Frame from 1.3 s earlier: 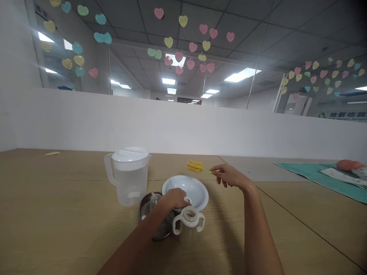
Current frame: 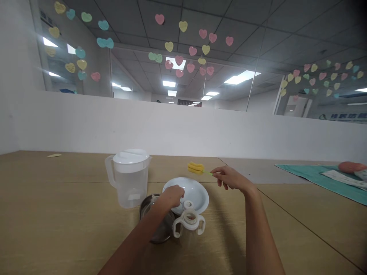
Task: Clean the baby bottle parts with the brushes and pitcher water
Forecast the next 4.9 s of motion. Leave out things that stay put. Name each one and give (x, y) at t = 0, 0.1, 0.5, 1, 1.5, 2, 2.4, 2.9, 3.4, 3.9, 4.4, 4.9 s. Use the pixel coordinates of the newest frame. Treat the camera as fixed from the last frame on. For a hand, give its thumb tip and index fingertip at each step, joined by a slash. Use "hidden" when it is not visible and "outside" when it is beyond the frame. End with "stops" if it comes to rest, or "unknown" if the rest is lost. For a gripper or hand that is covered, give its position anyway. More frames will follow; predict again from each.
yellow sponge brush with green handle: (205, 171) (205, 171) (205, 171) (205, 171) (205, 171) (205, 171) (205, 171) (204, 179) (201, 177) (204, 166) (202, 168) (202, 169)
clear silicone nipple: hidden hidden hidden hidden hidden hidden hidden (188, 176) (183, 174) (156, 212) (157, 218) (158, 225)
left hand: (176, 201)/(183, 199) (176, 201)/(183, 199) (177, 197)/(183, 196) (183, 206)/(182, 202) (178, 202)/(182, 204) unknown
right hand: (214, 175)/(211, 175) (214, 175)/(211, 175) (214, 175)/(211, 175) (214, 175)/(211, 175) (214, 175)/(211, 175) (214, 176)/(211, 175) (214, 176)/(211, 175) (211, 181)/(211, 185) (209, 179)/(207, 184) (213, 171)/(209, 170) (212, 173)/(208, 172) (211, 174)/(207, 173)

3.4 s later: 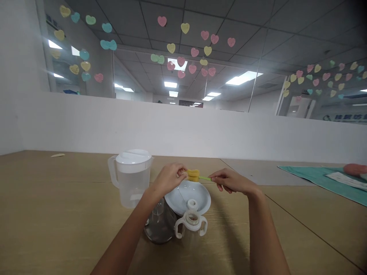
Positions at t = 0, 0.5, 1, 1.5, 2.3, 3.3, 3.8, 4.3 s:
yellow sponge brush with green handle: (203, 178) (205, 167) (204, 169) (204, 170) (201, 171) (202, 175) (198, 167) (197, 171)
clear silicone nipple: (185, 175) (158, 212) (159, 218) (161, 225) stops
white screw collar ring: (193, 205) (193, 205) (193, 205) (193, 205) hidden (179, 172) (177, 162) (182, 165)
left hand: (185, 174)/(187, 172) (159, 210)/(165, 209) unknown
right hand: (211, 180)/(209, 185) (215, 172)/(211, 171) (214, 174)/(210, 173) (213, 175)/(209, 173) (210, 175)/(207, 175) (210, 179)/(207, 179) (207, 172)/(201, 171) (206, 175)/(200, 175)

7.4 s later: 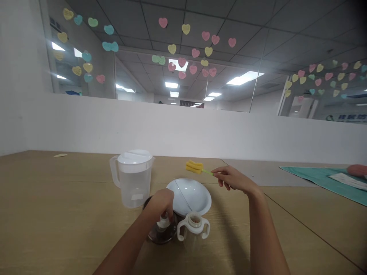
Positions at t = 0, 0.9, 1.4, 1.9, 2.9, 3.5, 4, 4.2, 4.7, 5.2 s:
yellow sponge brush with green handle: (204, 170) (205, 171) (205, 171) (205, 171) (205, 167) (201, 169) (201, 175) (195, 181) (224, 169) (222, 174)
baby bottle with white handles: (194, 231) (194, 231) (194, 231) (194, 231) (195, 182) (167, 167) (172, 173) (182, 179) (170, 172) (169, 178)
left hand: (173, 230)/(168, 220) (171, 224)/(172, 212) (166, 216)/(167, 212) (213, 246)/(205, 217) (200, 185)/(191, 168) (180, 172)/(178, 157) (181, 179)/(185, 166) (188, 187)/(192, 175) (176, 176)/(183, 173) (178, 182)/(181, 186)
right hand: (214, 175)/(211, 175) (214, 175)/(211, 175) (215, 175)/(212, 175) (215, 175)/(211, 175) (215, 172)/(212, 172) (211, 173)/(206, 174) (211, 178)/(207, 182) (201, 181)/(196, 184) (233, 177)/(230, 175) (231, 179)/(227, 177)

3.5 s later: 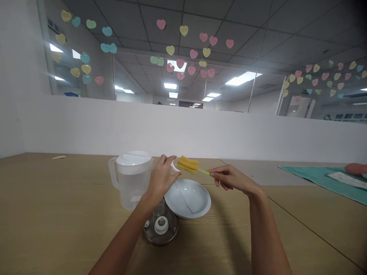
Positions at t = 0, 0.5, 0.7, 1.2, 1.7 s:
yellow sponge brush with green handle: (200, 170) (201, 176) (195, 182) (223, 169) (221, 174)
baby bottle with white handles: (166, 168) (171, 174) (181, 180) (169, 173) (168, 179)
left hand: (179, 173)/(177, 158) (180, 180)/(184, 167) (187, 188)/(191, 176) (175, 177)/(182, 174) (177, 183)/(180, 187)
right hand: (210, 174)/(205, 175) (210, 179)/(206, 183) (200, 182)/(195, 185) (232, 177)/(229, 175) (230, 179)/(227, 177)

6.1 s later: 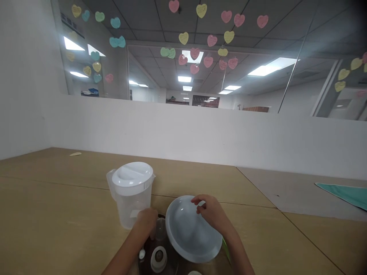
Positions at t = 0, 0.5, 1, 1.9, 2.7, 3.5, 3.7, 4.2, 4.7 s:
thin wire straw brush: (198, 208) (197, 207) (201, 204) (212, 170) (224, 172) (220, 174) (217, 175) (216, 186) (209, 192)
bottle straw with round disc: hidden hidden hidden (191, 199) (195, 197) (195, 198) (195, 197) (196, 200) (198, 203)
right hand: (202, 209)/(192, 204) (198, 201)/(193, 199) (202, 198)/(196, 196) (199, 187)/(200, 183) (208, 186)/(210, 182) (203, 189)/(204, 185) (200, 191)/(202, 187) (200, 192)/(199, 190) (204, 195)/(201, 209)

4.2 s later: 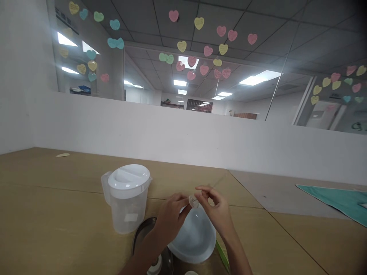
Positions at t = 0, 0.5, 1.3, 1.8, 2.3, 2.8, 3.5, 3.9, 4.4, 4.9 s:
thin wire straw brush: (212, 188) (206, 194) hidden hidden hidden hidden (241, 206) (212, 212) (206, 219) (204, 214)
bottle straw with round disc: (193, 202) (196, 205) (192, 200) (193, 201) (194, 201) (203, 206) (195, 234) (194, 237) (193, 239) (193, 218)
left hand: (192, 205)/(197, 207) (197, 207)/(203, 211) (194, 204)/(200, 207) (195, 205)/(202, 208) (193, 205)/(199, 207) (199, 211)/(204, 210) (194, 232)/(194, 237) (191, 240)/(191, 244) (191, 236)/(194, 239) (191, 218)/(194, 226)
right hand: (198, 194)/(196, 192) (202, 197)/(199, 210) (196, 196)/(193, 206) (195, 195)/(194, 202) (203, 195)/(199, 206) (223, 191)/(212, 202) (261, 189)/(255, 199) (219, 198)/(217, 210) (208, 211)/(208, 219) (205, 212)/(209, 223)

